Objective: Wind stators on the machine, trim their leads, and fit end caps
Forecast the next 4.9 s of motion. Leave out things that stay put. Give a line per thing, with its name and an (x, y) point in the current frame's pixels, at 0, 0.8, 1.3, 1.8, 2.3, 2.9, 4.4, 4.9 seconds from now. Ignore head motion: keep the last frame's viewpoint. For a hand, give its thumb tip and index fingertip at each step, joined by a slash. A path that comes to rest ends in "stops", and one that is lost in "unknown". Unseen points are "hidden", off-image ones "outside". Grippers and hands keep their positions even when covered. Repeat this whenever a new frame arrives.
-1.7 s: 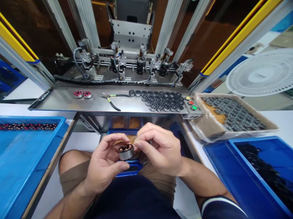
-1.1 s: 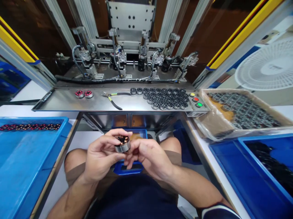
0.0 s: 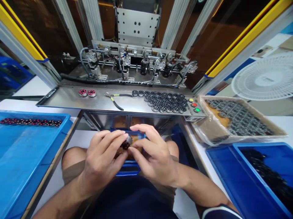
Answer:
copper-wound stator: (126, 142) (124, 152) (122, 147) (106, 140) (97, 143) (112, 138) (115, 142) (116, 146)
green and black wire cutters: (115, 99) (115, 99) (115, 99) (115, 99) (116, 99) (134, 155) (131, 156) (131, 156)
left hand: (125, 145)/(131, 135) (123, 159)/(127, 146) (126, 155)/(124, 139) (110, 146)/(106, 133) (99, 149)/(91, 137) (115, 143)/(112, 129) (113, 145)/(115, 140) (114, 150)/(116, 143)
right hand: (132, 148)/(131, 152) (140, 152)/(140, 155) (132, 149)/(133, 152) (129, 121)/(131, 120) (116, 103)/(117, 99) (129, 177)/(130, 147) (133, 163)/(124, 143) (134, 164)/(125, 141)

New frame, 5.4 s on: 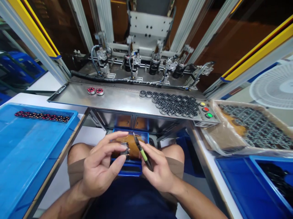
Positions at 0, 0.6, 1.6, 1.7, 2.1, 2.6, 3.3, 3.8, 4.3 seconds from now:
copper-wound stator: (125, 150) (125, 151) (123, 152) (123, 152) (121, 152) (26, 152) (70, 119) stops
green and black wire cutters: (143, 153) (152, 171) (144, 173) (144, 173) (147, 161) (129, 102) (112, 95) stops
left hand: (121, 156)/(125, 150) (122, 154)/(125, 147) (117, 160)/(119, 149) (117, 160)/(117, 150) (118, 158)/(118, 149) (28, 154)/(20, 141) (73, 119)/(71, 113) (74, 119)/(71, 113) (36, 120)/(31, 113)
right hand: (144, 163)/(137, 141) (160, 193)/(145, 158) (152, 199)/(132, 171) (152, 200)/(132, 177) (149, 182)/(139, 155) (133, 112)/(130, 98) (116, 98)/(120, 93) stops

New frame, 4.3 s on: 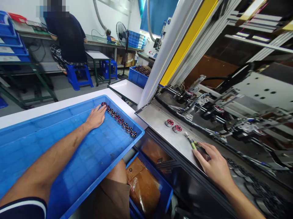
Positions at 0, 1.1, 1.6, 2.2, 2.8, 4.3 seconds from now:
green and black wire cutters: (193, 145) (193, 145) (194, 145) (193, 144) (197, 148) (210, 160)
red-wound stator: (169, 123) (169, 123) (169, 123) (169, 123) (169, 123) outside
left hand: (108, 115)/(109, 108) (113, 126)/(118, 119) (122, 138)/(130, 131) (125, 146)/(135, 141) (137, 132)/(146, 124) unknown

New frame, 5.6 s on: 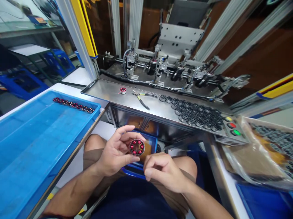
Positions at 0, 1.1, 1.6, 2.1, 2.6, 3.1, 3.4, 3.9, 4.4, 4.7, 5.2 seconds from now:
red-wound stator: (137, 147) (138, 153) (139, 154) (135, 151) (137, 153) (138, 152) (141, 153) (149, 159) (148, 157) (148, 152) (151, 154)
left hand: (139, 158)/(133, 128) (144, 160)/(143, 142) (141, 161)/(144, 146) (142, 159)/(142, 141) (142, 159)/(143, 142) (145, 159)/(147, 143) (149, 161)/(150, 144) (154, 170)/(158, 152) (157, 168)/(152, 148) (156, 172)/(152, 139) (144, 165)/(148, 152)
right hand: (146, 171)/(149, 177) (150, 158)/(153, 155) (148, 159)/(153, 152) (151, 156)/(152, 160) (154, 157)/(154, 159) (155, 159)/(155, 158) (157, 167)/(161, 159) (159, 175)/(160, 174) (167, 163)/(165, 162) (164, 159)/(160, 159) (166, 153)/(164, 157)

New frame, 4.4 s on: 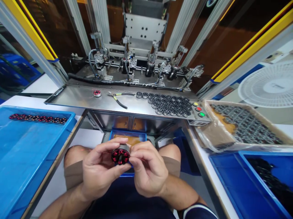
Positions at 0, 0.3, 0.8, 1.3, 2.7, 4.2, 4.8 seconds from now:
red-wound stator: (121, 156) (121, 151) (124, 152) (123, 152) (130, 162) (129, 155) (128, 146)
left hand: (129, 165)/(119, 147) (126, 169)/(123, 138) (113, 166)/(117, 152) (123, 165)/(124, 149) (129, 168)/(135, 155) (131, 168)/(133, 144) (129, 156)/(125, 145)
right hand: (133, 157)/(130, 157) (132, 154)/(128, 155) (134, 148)/(133, 153) (135, 155)/(132, 158) (137, 173)/(137, 168) (149, 149)/(148, 159) (141, 152)/(141, 161)

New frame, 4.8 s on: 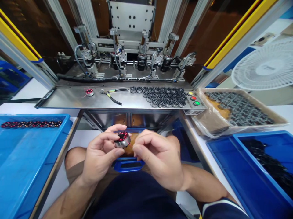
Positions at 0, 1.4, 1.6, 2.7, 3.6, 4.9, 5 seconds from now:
green and black wire cutters: (112, 94) (112, 94) (112, 94) (111, 95) (132, 157) (127, 156) (127, 155)
red-wound stator: (122, 140) (124, 144) (124, 142) (88, 142) (110, 138) (110, 141) (109, 141)
left hand: (124, 150)/(119, 139) (125, 153)/(125, 138) (122, 152)/(126, 138) (86, 146)/(85, 136) (112, 142)/(109, 127) (108, 147)/(107, 139) (107, 146)/(107, 138)
right hand: (133, 143)/(135, 152) (139, 143)/(141, 147) (142, 148)/(141, 143) (114, 100)/(113, 92) (135, 167)/(125, 146) (133, 164)/(121, 142) (133, 165)/(121, 142)

